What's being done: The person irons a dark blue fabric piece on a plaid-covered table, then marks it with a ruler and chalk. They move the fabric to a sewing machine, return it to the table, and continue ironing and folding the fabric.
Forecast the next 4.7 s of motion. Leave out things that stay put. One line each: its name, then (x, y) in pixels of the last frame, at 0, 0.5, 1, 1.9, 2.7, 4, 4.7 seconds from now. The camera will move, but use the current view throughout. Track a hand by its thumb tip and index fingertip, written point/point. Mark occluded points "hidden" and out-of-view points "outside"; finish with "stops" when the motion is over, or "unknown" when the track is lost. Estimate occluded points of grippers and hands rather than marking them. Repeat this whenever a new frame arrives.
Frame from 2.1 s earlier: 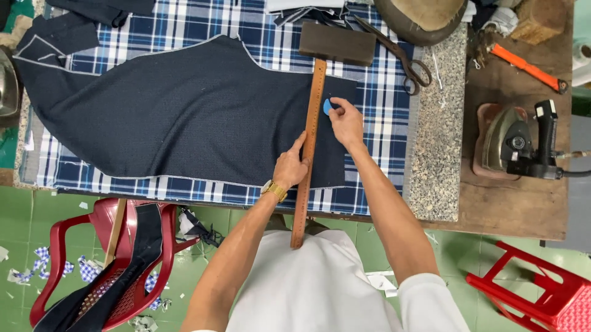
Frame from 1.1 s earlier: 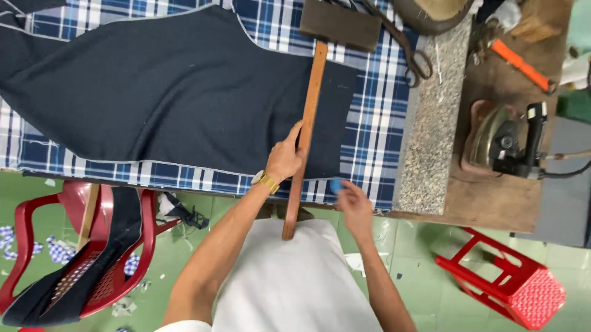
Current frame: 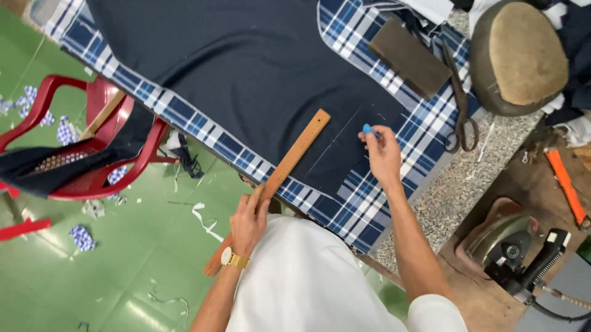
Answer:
wooden ruler: (267, 192) (282, 188) stops
blue tailor's chalk: (368, 130) (352, 130) (355, 130) (355, 130) (361, 114) (324, 162) (328, 165)
left hand: (266, 202)/(264, 187) (280, 201)/(278, 184) (282, 198)/(280, 180) (285, 199)/(283, 180) stops
right hand: (369, 134)/(368, 130) (352, 132)/(350, 131) (355, 133)/(353, 130) (354, 132)/(353, 130) (364, 119)/(361, 109) (328, 165)/(323, 160) (328, 167)/(322, 162)

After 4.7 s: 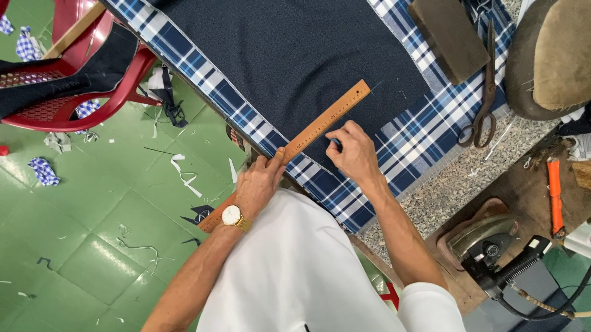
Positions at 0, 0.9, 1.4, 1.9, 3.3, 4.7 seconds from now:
wooden ruler: (284, 155) (272, 110) (280, 106) (283, 106) (317, 70) (321, 93)
blue tailor's chalk: (334, 141) (361, 135) (344, 137) (327, 133) (389, 93) (471, 45)
left hand: (284, 168)/(284, 150) (297, 133)/(293, 134) (306, 127)/(301, 129) (308, 126)/(303, 129) (363, 89)/(355, 93) (347, 101)/(340, 103)
right hand: (333, 143)/(329, 137) (364, 138)/(364, 133) (347, 142)/(345, 134) (330, 136)/(325, 130) (391, 99)/(392, 88) (473, 53)/(479, 42)

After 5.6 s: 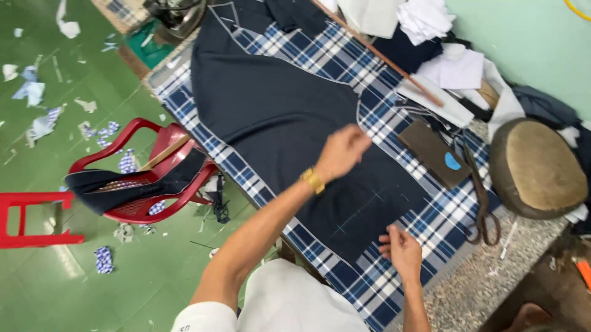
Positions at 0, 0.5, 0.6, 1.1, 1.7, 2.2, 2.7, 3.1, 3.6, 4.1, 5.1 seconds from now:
dark blue trouser fabric panel: (291, 124) (291, 131) (291, 127) (285, 123) (327, 72) (305, 130) (279, 148) (289, 147) (279, 141) stops
steam iron with black handle: outside outside outside outside outside outside outside outside outside outside (398, 303)
left hand: (369, 138)/(366, 141) (216, 138)/(217, 143) (195, 121)/(196, 131) (204, 100)/(204, 101) outside (205, 74)/(200, 68) (186, 103)/(189, 96) (287, 140)/(289, 127) (317, 178)/(325, 161) (319, 179)/(325, 162) (310, 172)/(319, 157)
right hand: (393, 228)/(385, 230) (360, 238)/(357, 262) (354, 238)/(354, 259) (370, 233)/(372, 235) (480, 181)/(500, 171) (396, 275)/(409, 282) (371, 314)/(375, 303) (398, 227)/(417, 217) (483, 266)/(491, 268) outside (401, 277)/(411, 293)

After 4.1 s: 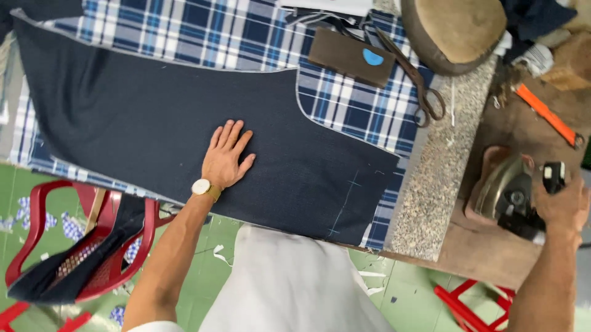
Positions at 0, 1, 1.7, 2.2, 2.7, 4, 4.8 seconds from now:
steam iron with black handle: (522, 196) (387, 225) (224, 113) (297, 99) (149, 101) (252, 118) (116, 148)
left hand: (255, 154)/(251, 132) (241, 153)/(241, 131) (141, 133)/(129, 110) (137, 130)/(120, 107) (66, 137)/(67, 127) (38, 163)/(36, 155) (64, 169)/(41, 158)
right hand: (530, 167)/(572, 172) (377, 206)/(392, 211) (191, 93)/(209, 86) (273, 69)/(294, 70) (88, 94)/(117, 83) (231, 89)/(251, 89) (51, 152)/(77, 143)

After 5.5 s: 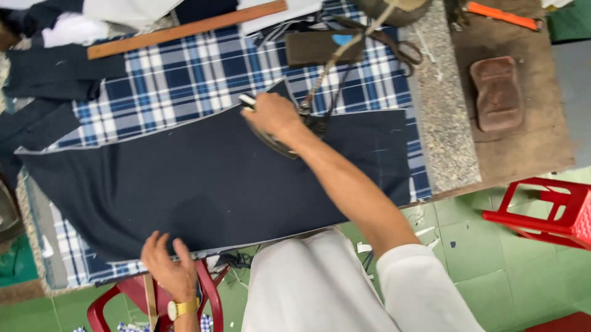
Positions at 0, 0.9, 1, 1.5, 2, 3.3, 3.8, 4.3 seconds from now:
dark blue trouser fabric panel: (220, 180) (220, 180) (220, 180) (235, 179) (234, 168) (314, 98) (193, 87) (225, 146)
steam iron with black handle: (282, 127) (517, 100) (515, 99) (514, 94) stops
left hand: (176, 241)/(167, 236) (365, 215)/(349, 204) (376, 221)/(360, 204) (371, 211)/(359, 210) (366, 192)/(355, 191) unknown
right hand: (243, 112)/(259, 114) (524, 63)/(528, 87) (526, 61)/(530, 81) (523, 58)/(539, 57) (450, 174)/(443, 186) (381, 164)/(381, 160) (428, 93)/(424, 84) (415, 162)/(403, 146)

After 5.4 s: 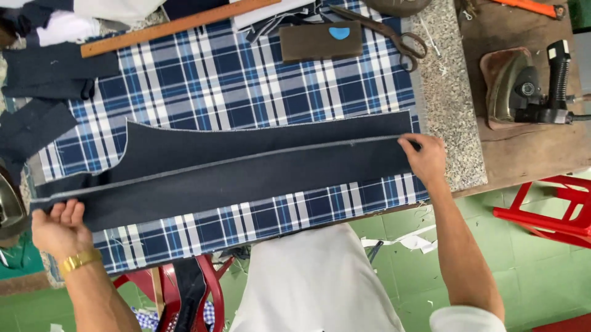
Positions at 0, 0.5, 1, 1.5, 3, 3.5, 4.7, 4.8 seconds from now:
dark blue trouser fabric panel: (231, 175) (234, 165) (221, 164) (220, 165) outside outside hidden hidden
left hand: (38, 214)/(57, 206) (34, 177)/(55, 168) (127, 205)/(141, 205) (234, 211)/(251, 210) outside outside (422, 260)/(415, 250) (397, 273)/(394, 269)
right hand: (400, 140)/(401, 138) (392, 121)/(396, 119) (404, 152)/(392, 169) (372, 155)/(378, 160) outside outside (505, 239)/(497, 237) (489, 237)/(480, 234)

